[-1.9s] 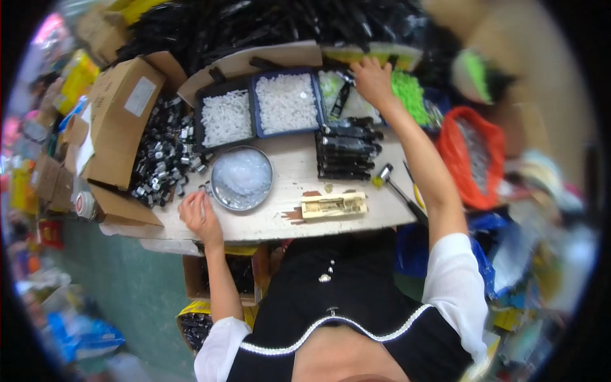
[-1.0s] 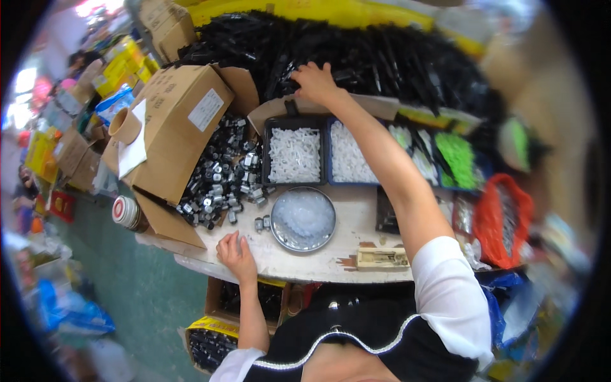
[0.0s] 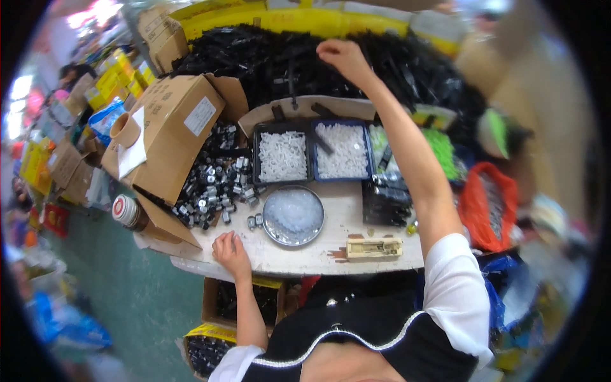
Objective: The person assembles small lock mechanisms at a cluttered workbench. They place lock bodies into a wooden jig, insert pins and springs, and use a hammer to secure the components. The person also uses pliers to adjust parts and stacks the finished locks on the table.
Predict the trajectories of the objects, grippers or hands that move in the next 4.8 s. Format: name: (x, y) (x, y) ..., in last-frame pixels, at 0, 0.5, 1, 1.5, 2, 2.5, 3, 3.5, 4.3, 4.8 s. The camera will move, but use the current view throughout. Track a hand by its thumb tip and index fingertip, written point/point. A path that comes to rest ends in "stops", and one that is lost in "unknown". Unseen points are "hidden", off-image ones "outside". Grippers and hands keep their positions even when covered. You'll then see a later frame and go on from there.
black plastic lock housing: (292, 88) (292, 88) (285, 151) (303, 156) (353, 171) (374, 252) (387, 250) (372, 254) (388, 254) (391, 254)
silver metal end cap: (251, 223) (251, 223) (251, 223) (251, 223) (251, 223) (245, 226) (236, 240) (320, 239) (356, 246) (355, 246)
left hand: (238, 238)/(234, 233) (238, 237)/(234, 231) (237, 235)/(233, 230) (236, 235)/(234, 232) (250, 229)/(244, 218) (248, 227)/(243, 217) (236, 242)/(230, 231) (322, 243)/(318, 230) (349, 243)/(347, 241) (347, 239)/(345, 229)
right hand: (322, 55)/(318, 50) (315, 154)/(306, 148) (291, 141)/(295, 137) (300, 125)/(297, 123) (372, 186)/(355, 173) (388, 243)/(378, 236) (354, 257)/(349, 238) (366, 253)/(363, 244) (380, 249)/(379, 246) (398, 239)/(397, 236)

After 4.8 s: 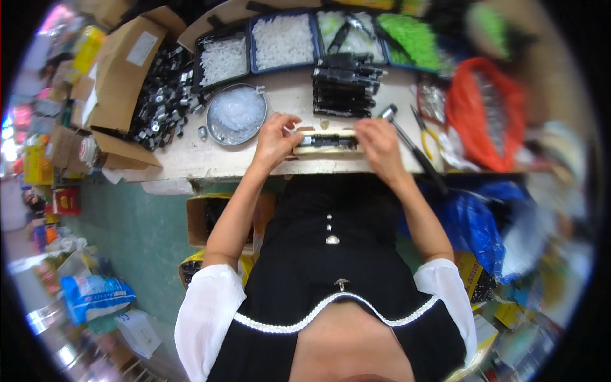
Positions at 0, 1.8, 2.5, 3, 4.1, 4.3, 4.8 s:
small white plastic insert: (289, 129) (323, 131) (314, 130) (309, 140) hidden hidden hidden
left hand: (301, 135)/(297, 124) (323, 136)/(325, 118) (313, 134)/(315, 125) (305, 141)/(304, 131) (324, 35)/(327, 31) (326, 37)/(326, 35) (336, 52)/(336, 54)
right hand: (360, 134)/(359, 129) (333, 127)/(331, 126) (321, 131)/(322, 127) (324, 140)/(324, 138) (433, 104)/(432, 104) (434, 107)/(431, 105) (425, 100)/(423, 96)

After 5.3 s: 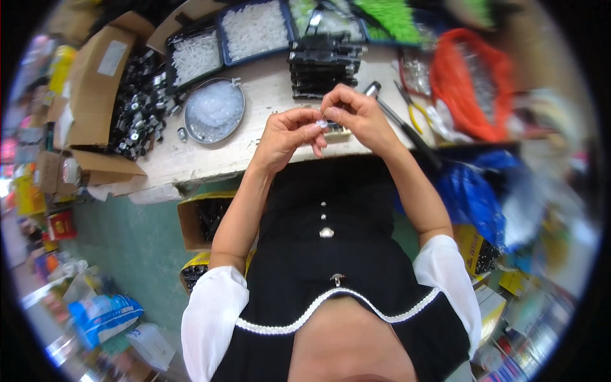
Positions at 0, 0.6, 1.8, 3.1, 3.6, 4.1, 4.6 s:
small white plastic latch piece: (322, 124) (319, 124) (301, 125) hidden hidden hidden hidden
small green plastic piece: hidden hidden hidden hidden (360, 78) (334, 113) (332, 120)
left hand: (316, 127)/(324, 117) (312, 127)/(319, 117) (301, 135)/(299, 120) (368, 25)/(371, 25) (361, 73)/(366, 64) (328, 114)/(332, 106) (326, 122)/(327, 116)
right hand: (327, 113)/(326, 111) (323, 113)/(322, 112) (317, 129)/(313, 124) (413, 83)/(409, 77) (393, 86)/(392, 80) (357, 109)/(354, 104) (341, 113)/(336, 112)

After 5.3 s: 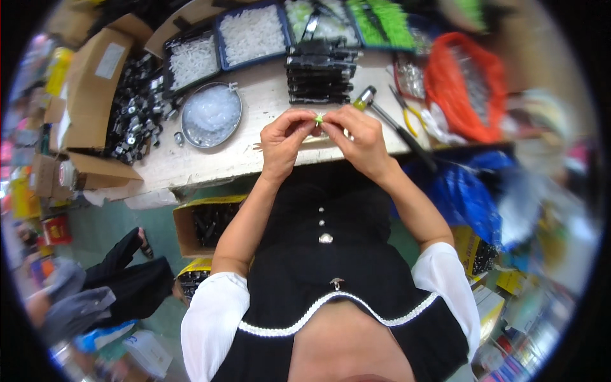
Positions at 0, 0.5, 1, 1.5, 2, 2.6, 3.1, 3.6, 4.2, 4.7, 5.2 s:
small green plastic piece: (319, 119) (305, 126) hidden hidden hidden (308, 129) stops
white plastic pin: (233, 86) (233, 86) (233, 86) (233, 86) (233, 86) (214, 89) (199, 92) (214, 100) (245, 105) (244, 108) (289, 114)
left hand: (312, 124)/(313, 116) (302, 134)/(301, 128) (303, 135)/(303, 128) (308, 134)/(307, 125) (304, 130)/(303, 123) (236, 82)/(235, 81) (197, 91)/(198, 87) (208, 104)/(209, 97) (233, 105)/(232, 100) (235, 109)/(235, 103) (279, 113)/(278, 106)
right hand: (327, 125)/(329, 119) (316, 128)/(317, 126) (315, 131)/(311, 128) (381, 95)/(381, 90) (478, 91)/(483, 82) (468, 94)/(472, 85) (467, 92)/(467, 84) (468, 90)/(470, 82) (452, 75)/(455, 69) (456, 70)/(458, 68) (366, 93)/(363, 88)

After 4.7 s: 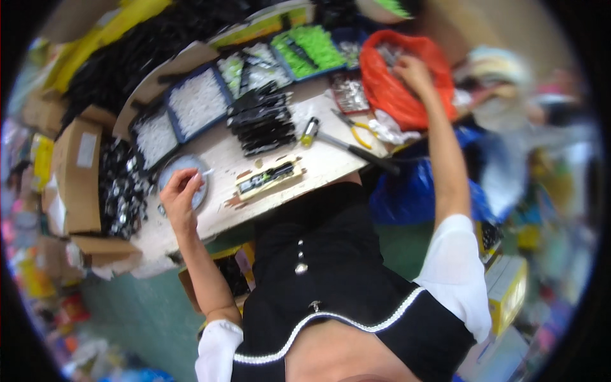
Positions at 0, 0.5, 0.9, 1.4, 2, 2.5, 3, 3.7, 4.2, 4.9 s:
white plastic pin: (206, 173) (240, 171) (244, 171) (248, 170) (251, 175) (255, 175) (251, 167) (250, 166) (246, 169) (262, 176)
grey metal spring: hidden (301, 147) (265, 162) (266, 161) (271, 169) (275, 170) (269, 165) (265, 164) (269, 162) (279, 171)
left hand: (200, 176)/(199, 171) (234, 171)/(233, 165) (236, 171)/(235, 167) (241, 170)/(239, 167) (251, 176)/(247, 173) (253, 177)/(251, 172) (246, 172)/(242, 168) (248, 173)/(241, 170) (247, 174)/(243, 173) (263, 180)/(262, 173)
right hand: (397, 68)/(399, 65) (302, 130)/(299, 126) (271, 162)/(269, 154) (277, 162)/(277, 152) (281, 169)/(283, 164) (286, 166)/(288, 164) (282, 167)/(279, 169) (278, 168)/(275, 170) (280, 165)/(282, 162) (291, 167)/(286, 164)

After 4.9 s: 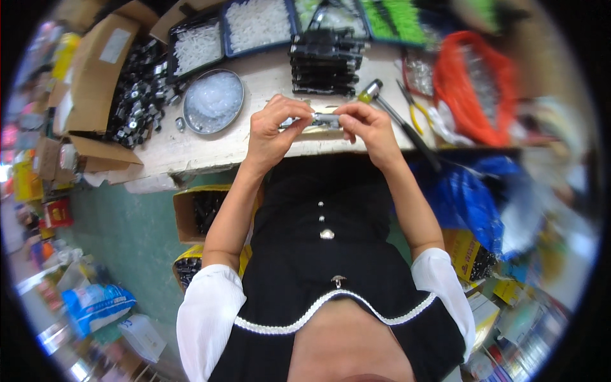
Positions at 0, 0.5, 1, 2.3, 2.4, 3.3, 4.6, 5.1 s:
black plastic housing cover: (386, 17) (386, 17) (386, 17) (386, 17) (386, 17) (386, 17) (386, 20) (305, 110)
left hand: (307, 122)/(311, 114) (308, 126)/(307, 113) (307, 123)/(306, 114) (308, 124)/(306, 117) (308, 124)/(306, 117) (309, 123)/(308, 123) (311, 124)/(313, 116) (278, 129)/(276, 116)
right hand: (342, 119)/(336, 114) (352, 119)/(350, 118) (339, 117)/(339, 115) (338, 117)/(338, 115) (338, 117)/(338, 115) (341, 119)/(349, 118) (389, 30)/(397, 17) (317, 121)/(314, 105)

